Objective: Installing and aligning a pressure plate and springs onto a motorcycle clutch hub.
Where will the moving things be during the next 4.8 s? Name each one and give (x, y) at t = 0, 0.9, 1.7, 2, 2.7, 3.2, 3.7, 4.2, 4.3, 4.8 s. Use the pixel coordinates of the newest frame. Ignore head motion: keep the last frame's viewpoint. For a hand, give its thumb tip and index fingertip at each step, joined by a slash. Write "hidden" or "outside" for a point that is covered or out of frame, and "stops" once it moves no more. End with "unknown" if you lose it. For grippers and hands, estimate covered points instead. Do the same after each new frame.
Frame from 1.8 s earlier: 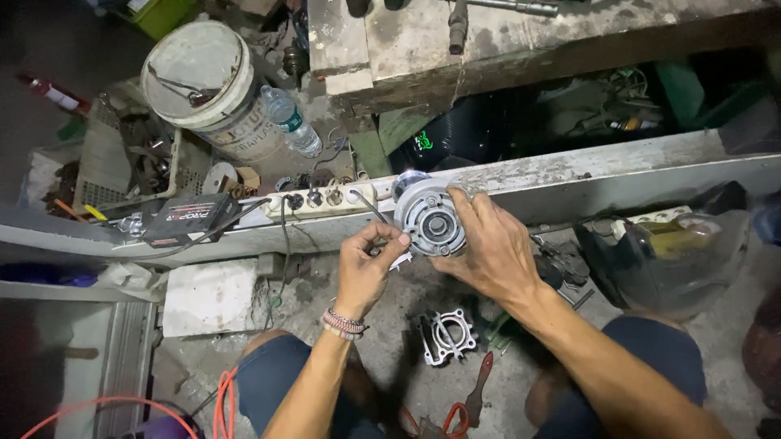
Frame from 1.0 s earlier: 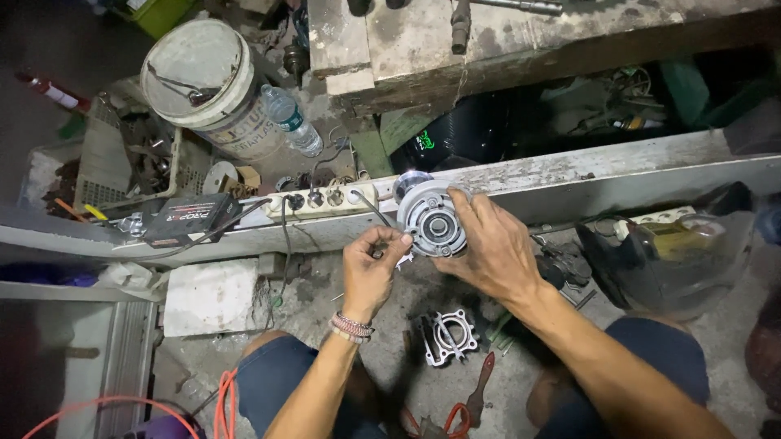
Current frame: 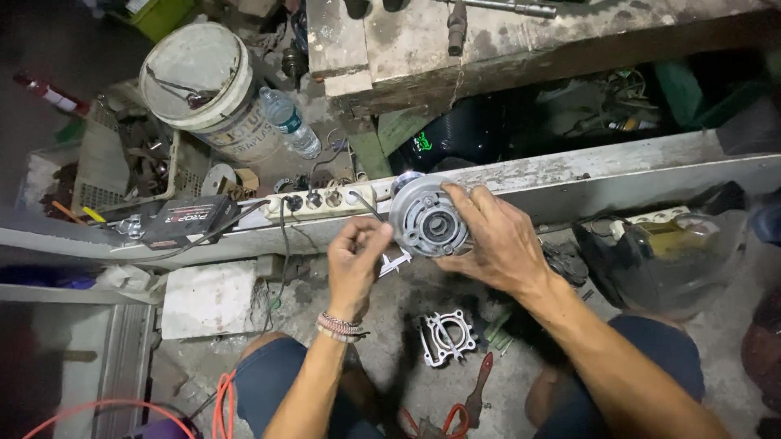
round silver metal clutch hub assembly: (431, 219) (427, 241) (433, 245) (433, 244) (415, 197) (419, 188) (405, 177) (402, 165) stops
left hand: (387, 226)/(383, 224) (414, 255)/(397, 233) (424, 255)/(416, 236) (425, 256)/(418, 232) (395, 211)/(393, 211) (402, 200)/(398, 192) (381, 198)/(380, 192) (384, 183)/(380, 174) stops
right hand: (443, 262)/(446, 187) (444, 285)/(435, 212) (454, 290)/(439, 217) (456, 289)/(440, 216) (405, 259)/(417, 248) (405, 250)/(412, 245) (425, 207)/(434, 196) (414, 211)/(421, 216) (412, 213)/(420, 216) (418, 211)/(421, 202)

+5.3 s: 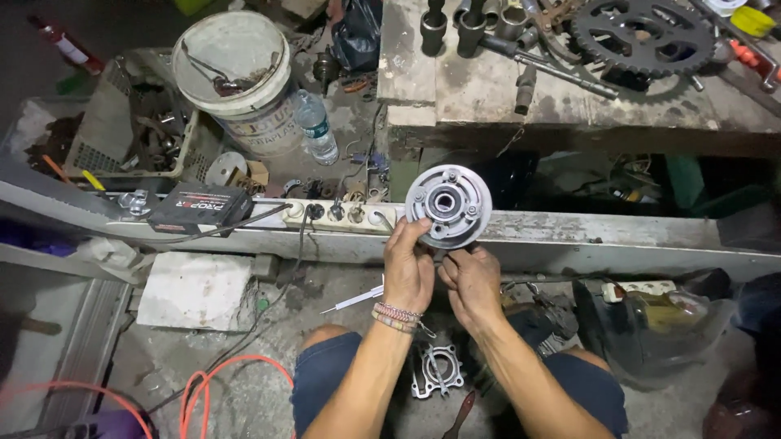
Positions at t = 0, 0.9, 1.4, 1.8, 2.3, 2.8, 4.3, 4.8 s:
round silver metal clutch hub assembly: (448, 206) (454, 210) (443, 210) (460, 214) (459, 221) (462, 225) (458, 230) (455, 234)
left hand: (432, 218)/(427, 210) (439, 222)/(434, 210) (428, 224)/(422, 210) (447, 244)/(431, 215) (441, 243)/(426, 214) (445, 250)/(428, 221) (445, 253)/(428, 226) (435, 259)/(420, 235)
right hand: (446, 249)/(444, 242) (447, 257)/(473, 270) (452, 258)/(462, 264) (448, 259)/(452, 267) (444, 265)/(449, 262) (443, 271)/(448, 263) (440, 274)/(446, 270) (438, 277)/(441, 266)

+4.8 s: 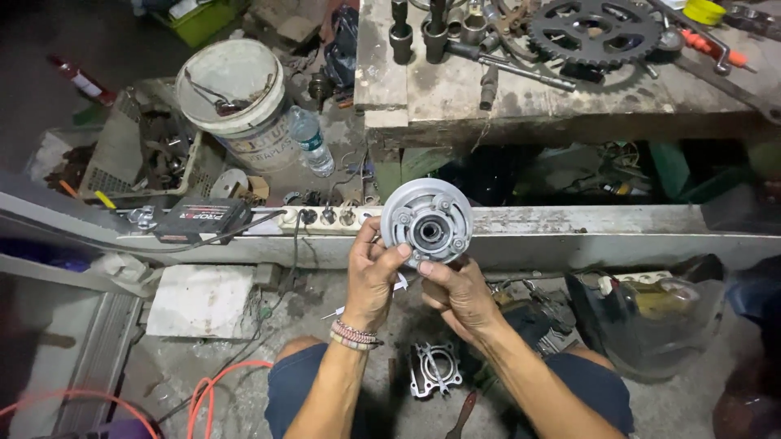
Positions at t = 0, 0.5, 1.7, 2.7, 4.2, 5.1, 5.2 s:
round silver metal clutch hub assembly: (427, 222) (431, 223) (429, 221) (455, 236) (449, 229) (419, 232) (422, 229)
left hand: (408, 246)/(396, 225) (414, 245)/(402, 222) (398, 229)/(408, 209) (405, 243)/(419, 234) (408, 235)/(418, 227) (406, 234)/(401, 236) (412, 238)/(405, 238)
right hand: (413, 262)/(416, 253) (424, 255)/(432, 260) (451, 266)/(442, 261) (421, 282)/(415, 267) (444, 268)/(444, 234) (440, 248)/(443, 263) (438, 246)/(449, 260)

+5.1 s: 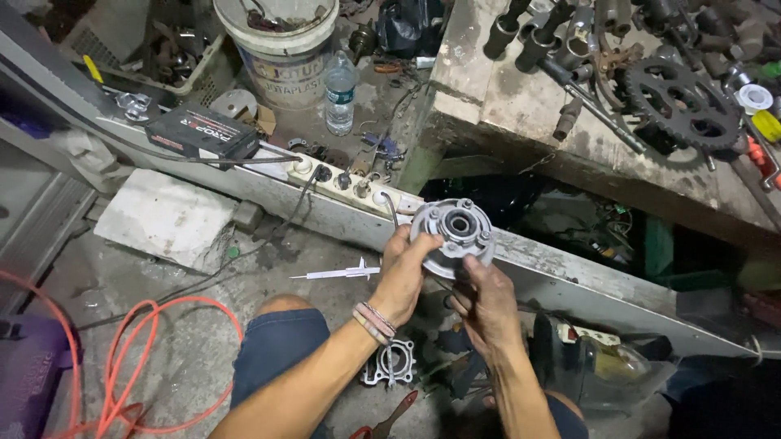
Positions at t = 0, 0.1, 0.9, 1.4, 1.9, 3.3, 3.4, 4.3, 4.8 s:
round silver metal clutch hub assembly: (453, 237) (457, 235) (467, 240) (473, 245) (472, 246) (476, 243) (474, 243) (482, 251) (474, 253)
left hand: (444, 236)/(434, 235) (449, 242)/(438, 238) (467, 253)/(447, 229) (462, 275)/(453, 225) (456, 278)/(450, 223) (467, 276)/(457, 220) (468, 273)/(457, 220) (474, 292)/(467, 226) (463, 295)/(459, 227)
right hand: (464, 259)/(462, 274) (464, 257)/(471, 274) (473, 264)/(480, 277) (467, 277)/(477, 264) (463, 292)/(476, 256) (473, 285)/(475, 245) (474, 285)/(472, 250) (469, 296)/(484, 256) (462, 299)/(469, 267)

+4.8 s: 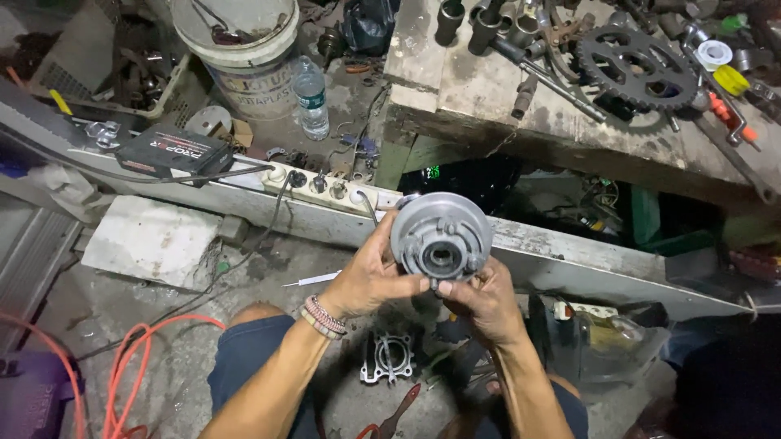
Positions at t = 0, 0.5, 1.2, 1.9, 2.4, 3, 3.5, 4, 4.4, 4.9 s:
left hand: (431, 282)/(422, 216) (408, 235)/(415, 218) (421, 239)/(423, 218) (419, 231)/(424, 213) (409, 230)/(421, 217) (413, 230)/(422, 211) (423, 225)/(414, 199) (417, 232)/(421, 222) (413, 231)/(416, 227) (406, 222)/(399, 192)
right hand: (437, 287)/(441, 254) (442, 256)/(446, 267) (438, 253)/(445, 268) (434, 252)/(442, 272) (435, 258)/(445, 280) (422, 256)/(429, 261) (428, 253)/(439, 272) (425, 262)/(440, 278) (421, 262)/(434, 277) (431, 264)/(437, 271)

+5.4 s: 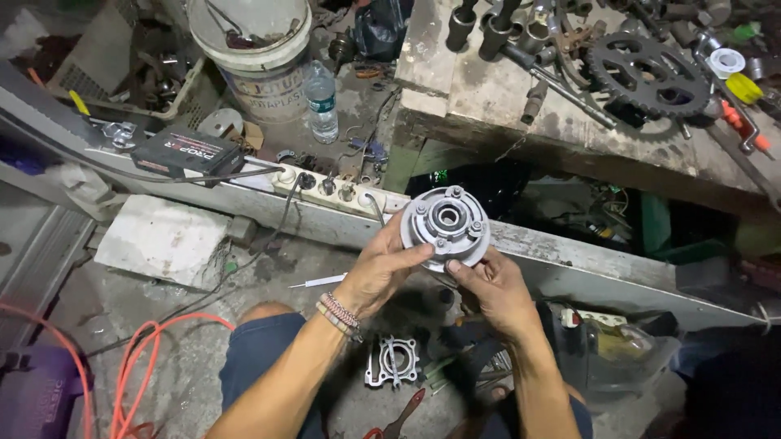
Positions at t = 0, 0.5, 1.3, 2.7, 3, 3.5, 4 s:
round silver metal clutch hub assembly: (444, 228) (434, 225) (436, 266) (456, 250) (451, 246) (444, 231) (448, 232)
left hand: (436, 249)/(431, 205) (420, 236)/(417, 210) (411, 234)/(426, 222) (446, 261)/(442, 211) (439, 248)/(438, 208) (435, 232)/(426, 201) (434, 235)/(435, 206)
right hand: (445, 261)/(453, 245) (457, 263)/(456, 248) (423, 253)/(422, 270) (432, 273)/(436, 270) (430, 279)/(438, 273) (428, 256)/(434, 258) (443, 262)/(453, 286)

